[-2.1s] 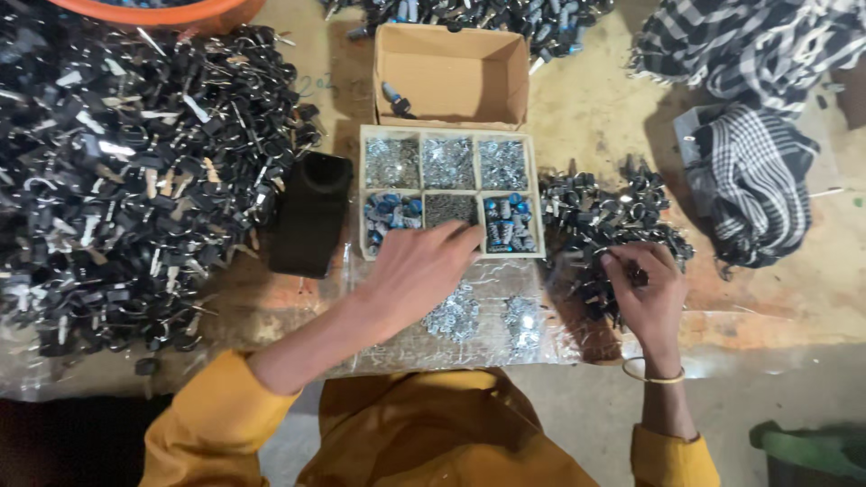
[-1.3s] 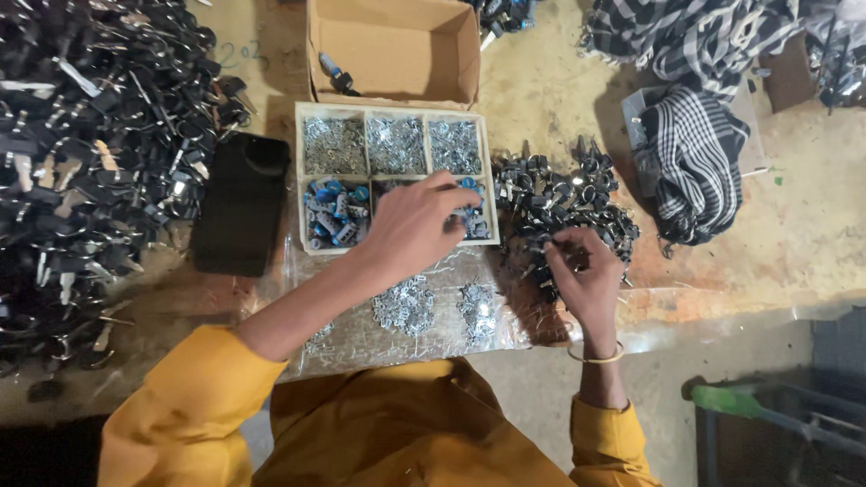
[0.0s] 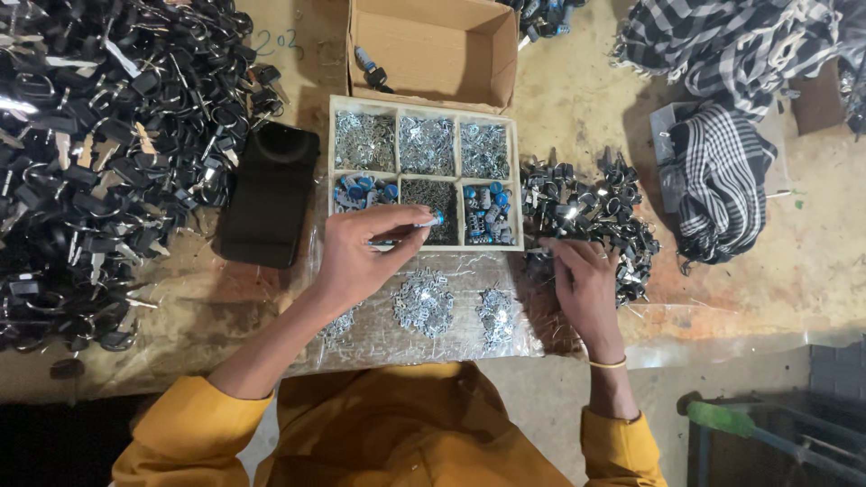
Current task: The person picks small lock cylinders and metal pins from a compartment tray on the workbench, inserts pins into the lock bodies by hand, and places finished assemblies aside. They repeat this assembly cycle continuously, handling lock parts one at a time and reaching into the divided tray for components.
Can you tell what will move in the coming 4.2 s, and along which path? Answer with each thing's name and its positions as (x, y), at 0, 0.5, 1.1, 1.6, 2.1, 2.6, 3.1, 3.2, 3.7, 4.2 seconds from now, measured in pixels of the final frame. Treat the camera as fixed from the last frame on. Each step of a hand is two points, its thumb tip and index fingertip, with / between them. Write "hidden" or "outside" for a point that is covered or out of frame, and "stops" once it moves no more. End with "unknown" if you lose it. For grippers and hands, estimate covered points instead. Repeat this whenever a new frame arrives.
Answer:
black-headed keys on a ring: hidden (561, 256) (547, 265) (489, 265) (482, 277) stops
right hand: (555, 255)/(549, 236) (556, 265)/(552, 247) (552, 261)/(559, 267) (496, 271)/(498, 253) (458, 216)/(459, 207) (451, 215)/(449, 203) (448, 218)/(440, 214) (445, 220)/(439, 212) stops

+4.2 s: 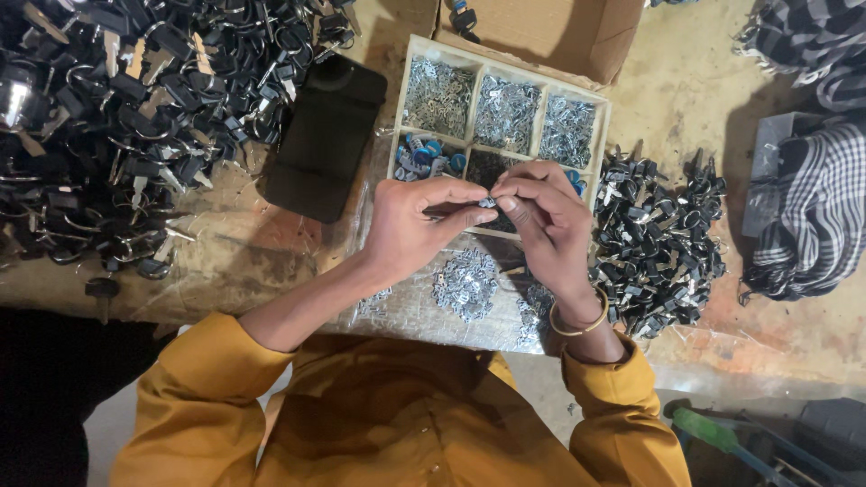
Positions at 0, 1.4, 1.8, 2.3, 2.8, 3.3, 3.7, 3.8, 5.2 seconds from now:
lock cylinder with blue cap: (489, 203) (489, 204) (490, 202) (489, 202) (495, 198) (497, 200) (498, 200) (496, 200) (410, 238)
left hand: (485, 214)/(482, 191) (485, 213)/(484, 191) (482, 213)/(486, 191) (478, 212)/(482, 195) (478, 208)/(481, 195) (482, 211)/(487, 194) (485, 210)/(488, 194) (485, 210)/(488, 195) (397, 256)/(384, 234)
right hand: (499, 202)/(498, 191) (507, 205)/(510, 193) (509, 205)/(506, 196) (504, 209)/(497, 192) (513, 192)/(516, 183) (511, 197)/(506, 190) (508, 204)/(505, 188) (508, 205)/(505, 189) (432, 315)/(441, 291)

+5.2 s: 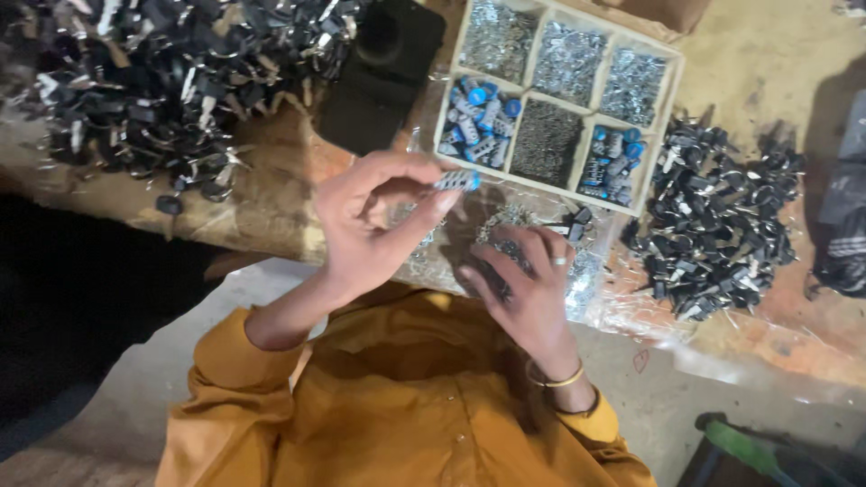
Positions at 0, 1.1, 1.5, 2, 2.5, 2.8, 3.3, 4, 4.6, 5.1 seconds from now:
lock cylinder with blue cap: (457, 180) (446, 284) (448, 284) (433, 282) (463, 289) (466, 289) (466, 294) (458, 288) (463, 288) (444, 284)
left hand: (442, 199)/(432, 172) (437, 297)/(435, 279) (439, 298)/(437, 281) (422, 294)/(421, 279) (453, 302)/(454, 285) (456, 301)/(456, 284) (449, 305)/(455, 291) (446, 303)/(447, 286) (448, 304)/(453, 286) (430, 300)/(433, 281)
right hand: (467, 273)/(479, 249) (479, 291)/(479, 285) (464, 292)/(481, 277) (460, 301)/(462, 278) (502, 294)/(501, 282) (483, 298)/(489, 282) (482, 295)/(493, 284) (494, 314)/(492, 298) (474, 301)/(480, 279) (473, 306)/(469, 290)

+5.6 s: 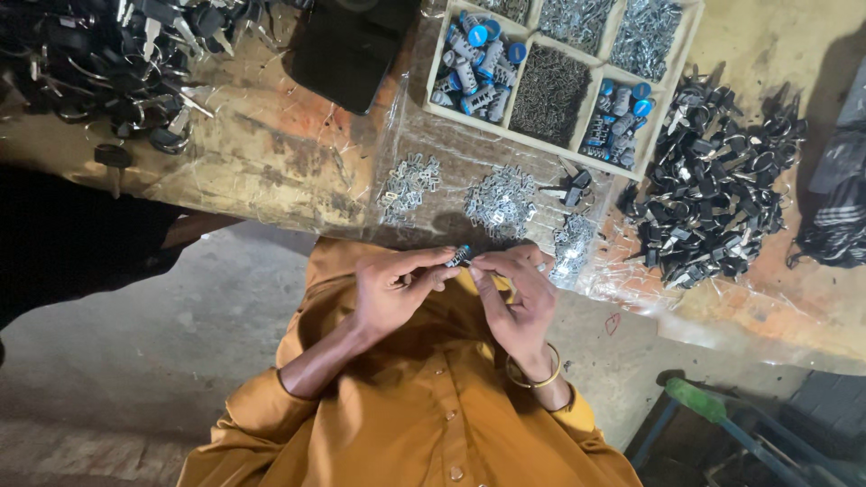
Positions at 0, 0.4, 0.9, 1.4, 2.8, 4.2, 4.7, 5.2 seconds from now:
lock cylinder with blue cap: (459, 257) (470, 268) (469, 267) (471, 265) (471, 261) (468, 272) (460, 265) (469, 268)
black-headed keys on a ring: (575, 187) (575, 187) (575, 187) (575, 187) (575, 187) (591, 264) (519, 270) (504, 270)
left hand: (442, 270)/(449, 250) (452, 280)/(457, 269) (444, 279)/(452, 264) (452, 277)/(457, 258) (454, 275)/(456, 255) (458, 272)/(466, 261) (447, 265)/(457, 252) (468, 279)/(469, 262)
right hand: (474, 268)/(480, 259) (493, 283)/(493, 270) (513, 288)/(546, 260) (498, 287)/(504, 278) (497, 286)/(502, 278) (581, 264)/(593, 249) (496, 278)/(499, 262) (483, 275)/(487, 259)

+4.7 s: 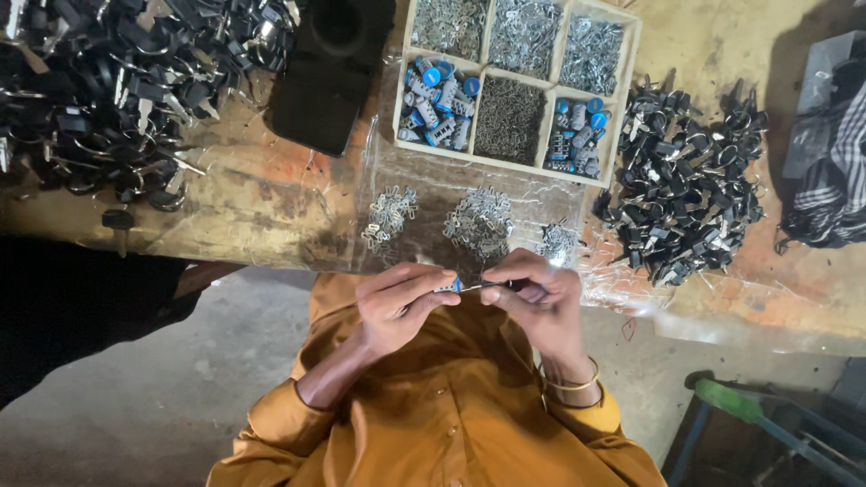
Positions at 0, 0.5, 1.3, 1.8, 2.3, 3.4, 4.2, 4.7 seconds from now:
lock cylinder with blue cap: (448, 285) (455, 288) outside stops
black-headed keys on a ring: (509, 284) (493, 286) outside stops
black-headed keys on a ring: hidden hidden hidden (689, 212) (571, 201) hidden hidden hidden
left hand: (441, 287)/(447, 273) (461, 298)/(459, 281) (447, 272)/(451, 260) (482, 195)/(504, 177) (562, 140)/(567, 135) (489, 134)/(496, 105) (491, 148)/(489, 122) (489, 145)/(491, 119)
right hand: (489, 294)/(490, 278) (474, 292)/(476, 276) (632, 130)/(638, 108) (680, 192)/(688, 194) (562, 215)/(578, 198) (519, 127)/(524, 118) (515, 136)/(510, 121) (512, 143)/(516, 125)

